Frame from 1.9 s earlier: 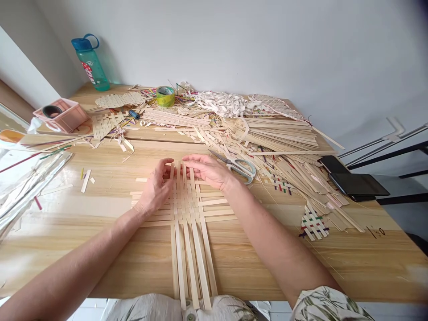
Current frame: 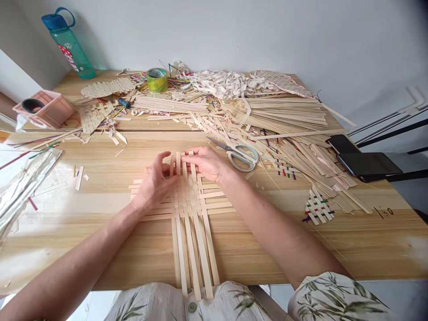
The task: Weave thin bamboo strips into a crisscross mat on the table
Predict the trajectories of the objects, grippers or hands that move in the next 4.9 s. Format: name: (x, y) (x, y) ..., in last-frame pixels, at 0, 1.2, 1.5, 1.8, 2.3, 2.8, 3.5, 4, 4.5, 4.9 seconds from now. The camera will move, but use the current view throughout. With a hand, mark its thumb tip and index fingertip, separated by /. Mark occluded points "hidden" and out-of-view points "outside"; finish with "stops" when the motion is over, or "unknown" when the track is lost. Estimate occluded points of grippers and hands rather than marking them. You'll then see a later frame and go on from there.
left hand: (179, 177)/(172, 155) (169, 179)/(170, 155) (167, 180)/(173, 160) (171, 183)/(176, 155) (180, 186)/(187, 177) (178, 185)/(181, 171) (178, 184)/(180, 176) (178, 184)/(178, 177) (179, 184)/(181, 173) (178, 184)/(179, 168)
right hand: (176, 159)/(178, 158) (174, 158)/(180, 161) (174, 159)/(179, 161) (174, 160)/(178, 161) (195, 134)/(189, 136) (201, 169)/(201, 174) (201, 171)/(203, 175) (198, 172)/(209, 179) (199, 173)/(210, 182) (200, 175)/(212, 184)

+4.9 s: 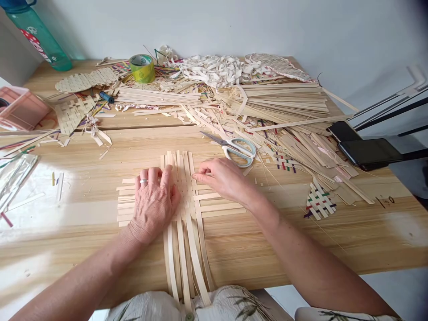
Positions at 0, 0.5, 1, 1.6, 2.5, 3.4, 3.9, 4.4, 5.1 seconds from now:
left hand: (170, 186)/(171, 168) (172, 185)/(169, 170) (172, 186)/(169, 169) (152, 175)/(155, 174) (152, 183)/(152, 187) (152, 185)/(152, 190) (149, 187)/(151, 192) (149, 187)/(153, 190) (157, 187)/(165, 184)
right hand: (194, 175)/(206, 184) (195, 177)/(209, 186) (194, 178)/(208, 186) (177, 185)/(175, 181) (172, 190)/(168, 180) (168, 193)/(164, 171) (168, 195)/(158, 172) (166, 197)/(159, 172) (165, 197)/(171, 172)

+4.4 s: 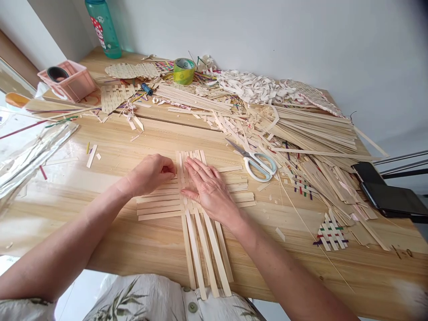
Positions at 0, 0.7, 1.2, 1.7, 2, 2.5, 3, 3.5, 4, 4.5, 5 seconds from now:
left hand: (172, 175)/(173, 179) (177, 177)/(184, 176) (178, 177)/(186, 175) (180, 175)/(187, 172) (180, 177)/(188, 175) (191, 179)/(192, 171) (198, 183)/(207, 169) (207, 190)/(207, 169) (206, 189)/(206, 168) (206, 189)/(207, 168) (181, 173)/(182, 166)
right hand: (182, 189)/(182, 164) (183, 189)/(193, 167) (185, 189)/(190, 171) (185, 188)/(192, 172) (191, 185)/(200, 170) (214, 170)/(212, 173) (213, 168)/(217, 175) (210, 170)/(222, 180) (214, 168)/(222, 178) (213, 173)/(221, 180) (201, 180)/(203, 177)

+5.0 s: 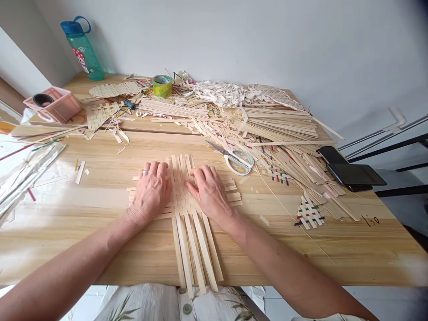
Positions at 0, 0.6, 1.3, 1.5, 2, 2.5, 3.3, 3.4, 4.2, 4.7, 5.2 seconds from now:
left hand: (168, 178)/(169, 172) (160, 178)/(160, 181) (160, 184)/(158, 190) (160, 182)/(159, 188) (161, 181)/(162, 186) (160, 182)/(161, 188) (158, 183)/(160, 188) (158, 183)/(160, 188) (156, 183)/(157, 186) (178, 193)/(177, 191) (178, 188)/(179, 187)
right hand: (188, 182)/(189, 179) (186, 183)/(180, 175) (170, 198)/(169, 175) (172, 197)/(171, 179) (171, 198)/(175, 180) (171, 197)/(175, 180) (170, 198)/(175, 181) (170, 199)/(175, 182) (172, 192)/(175, 177) (196, 179)/(190, 182) (196, 176)/(190, 177)

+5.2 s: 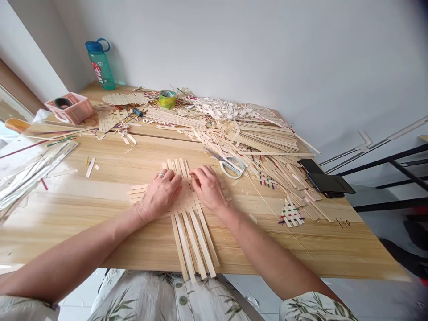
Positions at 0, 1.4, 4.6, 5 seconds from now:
left hand: (179, 185)/(179, 185) (164, 172)/(170, 172) unknown
right hand: (195, 176)/(190, 176) (180, 185)/(179, 175) (285, 113)/(280, 115) (257, 139)/(259, 137)

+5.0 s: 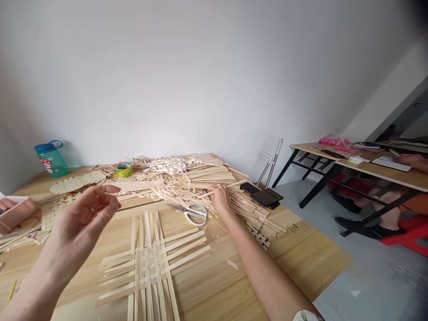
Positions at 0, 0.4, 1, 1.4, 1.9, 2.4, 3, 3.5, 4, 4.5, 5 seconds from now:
woven bamboo mat: (151, 265) (151, 265) (151, 265) (151, 265) (151, 265) (149, 265) (134, 261) (159, 254) (160, 244) (160, 242) (159, 248)
single flat bamboo strip: (221, 188) (192, 196) (155, 212) (148, 216) (138, 217) (125, 232) (83, 245) (66, 265) (56, 278) (96, 258) (85, 264)
left hand: (121, 202)/(118, 192) (134, 206)/(133, 203) (134, 223)/(134, 236) (127, 215)/(129, 211) (126, 227)/(120, 231) (140, 234)/(133, 237) (98, 236)/(94, 239) (90, 246)/(84, 245) (78, 258)/(89, 254) (98, 258)/(99, 261) (91, 258)/(93, 260)
right hand: (206, 187)/(207, 185) (195, 189)/(189, 187) (174, 203)/(175, 195) (172, 208)/(175, 213) (167, 223)/(167, 221) (158, 239)/(154, 228) (161, 274)/(159, 272) (171, 258)/(165, 253) (172, 249)/(167, 240) (174, 243)/(166, 233) (172, 248)/(167, 239)

